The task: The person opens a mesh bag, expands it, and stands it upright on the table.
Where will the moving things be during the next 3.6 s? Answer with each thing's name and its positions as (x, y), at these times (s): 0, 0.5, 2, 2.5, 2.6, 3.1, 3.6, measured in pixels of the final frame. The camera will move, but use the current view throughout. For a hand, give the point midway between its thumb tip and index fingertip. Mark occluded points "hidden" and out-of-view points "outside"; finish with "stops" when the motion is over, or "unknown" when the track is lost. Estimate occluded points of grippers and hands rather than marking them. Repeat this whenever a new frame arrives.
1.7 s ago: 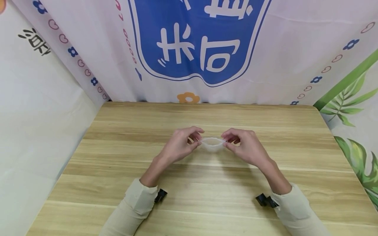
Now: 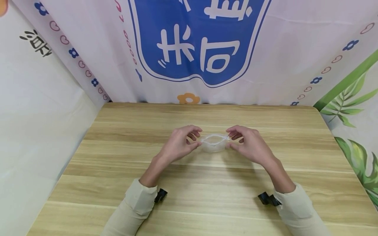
right hand: (222, 138) (217, 142) (212, 145) (216, 143) (217, 143) (212, 142) (216, 141)

